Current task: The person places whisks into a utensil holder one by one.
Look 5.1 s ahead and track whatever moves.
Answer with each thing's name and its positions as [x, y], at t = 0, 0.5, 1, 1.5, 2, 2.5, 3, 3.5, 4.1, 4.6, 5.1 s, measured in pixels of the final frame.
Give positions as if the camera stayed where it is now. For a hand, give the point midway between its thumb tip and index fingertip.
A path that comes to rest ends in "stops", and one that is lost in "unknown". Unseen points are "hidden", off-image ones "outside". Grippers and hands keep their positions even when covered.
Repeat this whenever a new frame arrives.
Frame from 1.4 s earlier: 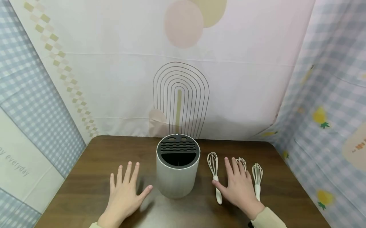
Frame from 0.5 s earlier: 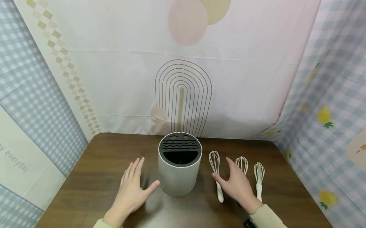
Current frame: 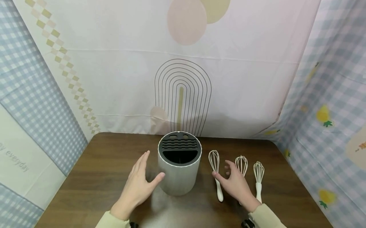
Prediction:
white balloon whisk: [217, 175] [217, 175] [217, 175] [216, 175] [217, 175] [223, 164] [228, 147] [223, 139] [201, 138] [194, 142] [187, 147]
left hand: [157, 162] [161, 154] [166, 150] stops
right hand: [221, 165] [218, 168] [219, 172] [218, 175] [218, 176] [223, 165] [226, 149] [222, 141] [200, 141] [193, 145] [188, 147]

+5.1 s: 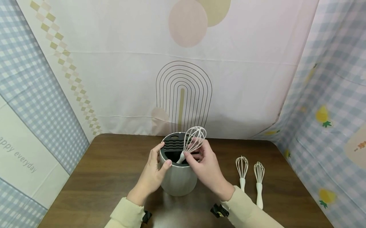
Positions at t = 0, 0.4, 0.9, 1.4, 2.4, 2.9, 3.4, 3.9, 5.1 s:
white balloon whisk: [188, 148] [179, 154] [173, 154] stops
white balloon whisk: [242, 180] [242, 180] [242, 180] [242, 180] [242, 180] [242, 180] [240, 179] [240, 179] [231, 140]
right hand: [189, 147] [182, 150] [188, 150] [208, 151] [242, 174] [243, 177] [244, 180] [243, 179] [227, 146]

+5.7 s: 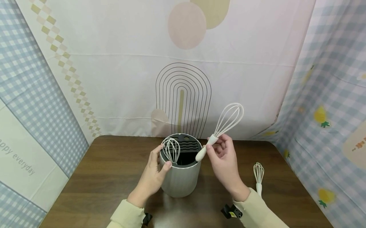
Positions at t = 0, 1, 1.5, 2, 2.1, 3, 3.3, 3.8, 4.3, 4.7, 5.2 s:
white balloon whisk: [216, 135] [198, 142] [190, 151] [184, 157] stops
right hand: [213, 140] [198, 143] [192, 149] [190, 153] [189, 153] [207, 152] [223, 158] [248, 169] [260, 178] [259, 182] [260, 184]

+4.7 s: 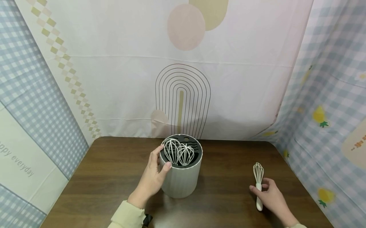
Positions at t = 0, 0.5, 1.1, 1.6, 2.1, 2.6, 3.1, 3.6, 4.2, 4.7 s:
slim white whisk: [259, 185] [259, 185] [258, 185] [254, 177] [250, 165] [242, 152] [230, 140] [222, 136] [210, 138] [204, 142]
right hand: [259, 182] [260, 184] [260, 186] [255, 179] [250, 165] [240, 154] [228, 142] [220, 138] [209, 139] [204, 141]

